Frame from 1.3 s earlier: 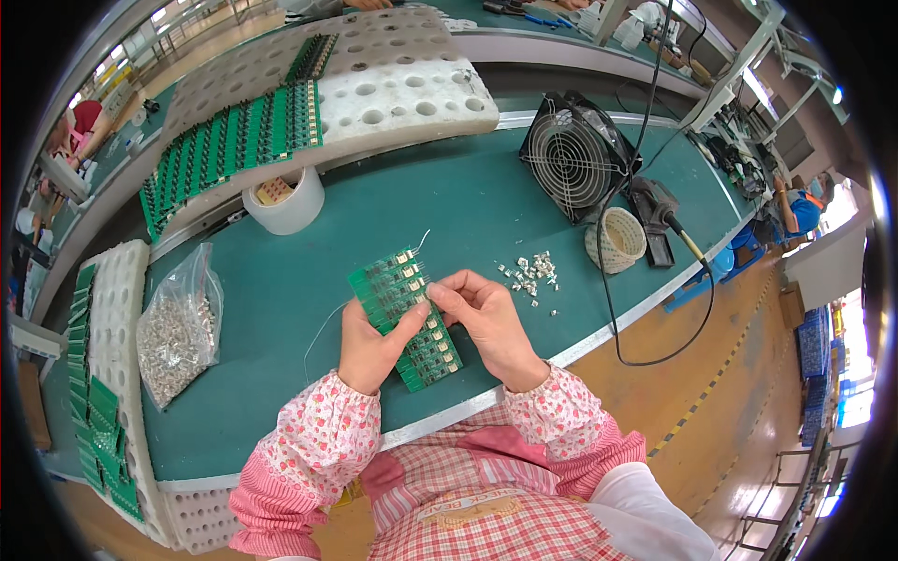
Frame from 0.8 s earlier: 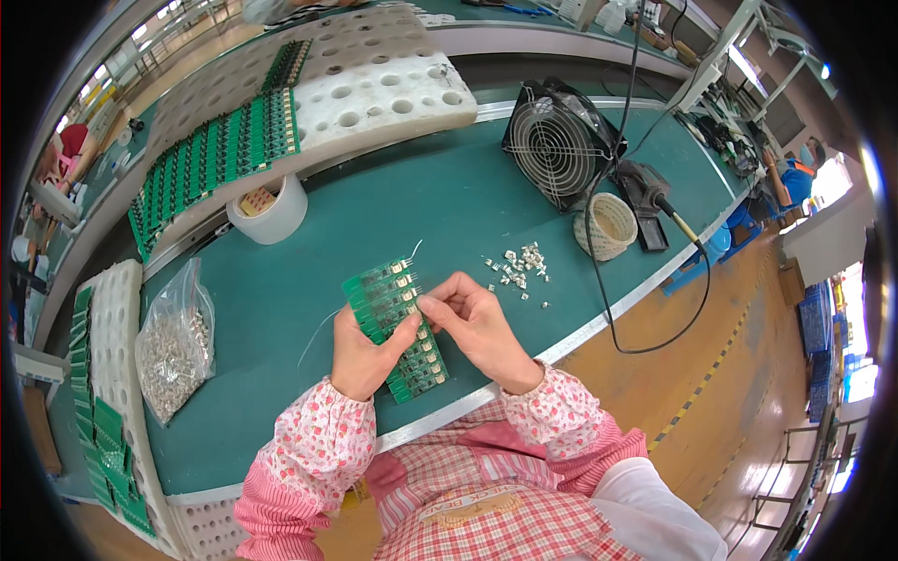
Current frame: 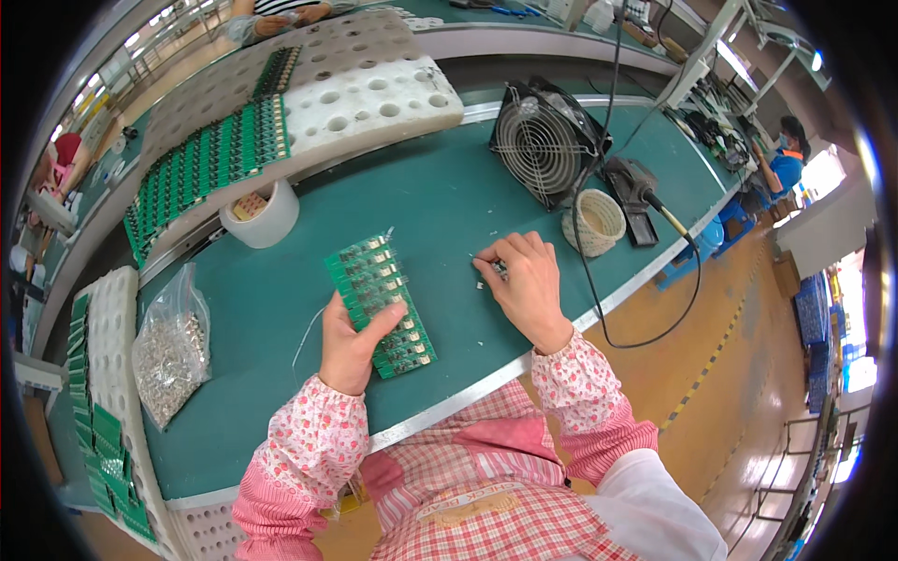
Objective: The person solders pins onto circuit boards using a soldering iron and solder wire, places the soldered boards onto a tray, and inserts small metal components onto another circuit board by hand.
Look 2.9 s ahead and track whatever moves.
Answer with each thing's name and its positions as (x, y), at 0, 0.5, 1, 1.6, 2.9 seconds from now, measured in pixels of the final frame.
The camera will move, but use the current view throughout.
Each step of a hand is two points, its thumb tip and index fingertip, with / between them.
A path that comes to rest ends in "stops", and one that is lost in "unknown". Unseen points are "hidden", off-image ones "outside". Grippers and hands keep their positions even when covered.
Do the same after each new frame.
small metal component: (473, 258) (437, 280) (407, 295) (407, 301) hidden
right hand: (485, 268)/(490, 257) (445, 283)/(451, 276) (414, 294)/(414, 298) (415, 297)/(418, 298) (432, 291)/(431, 286)

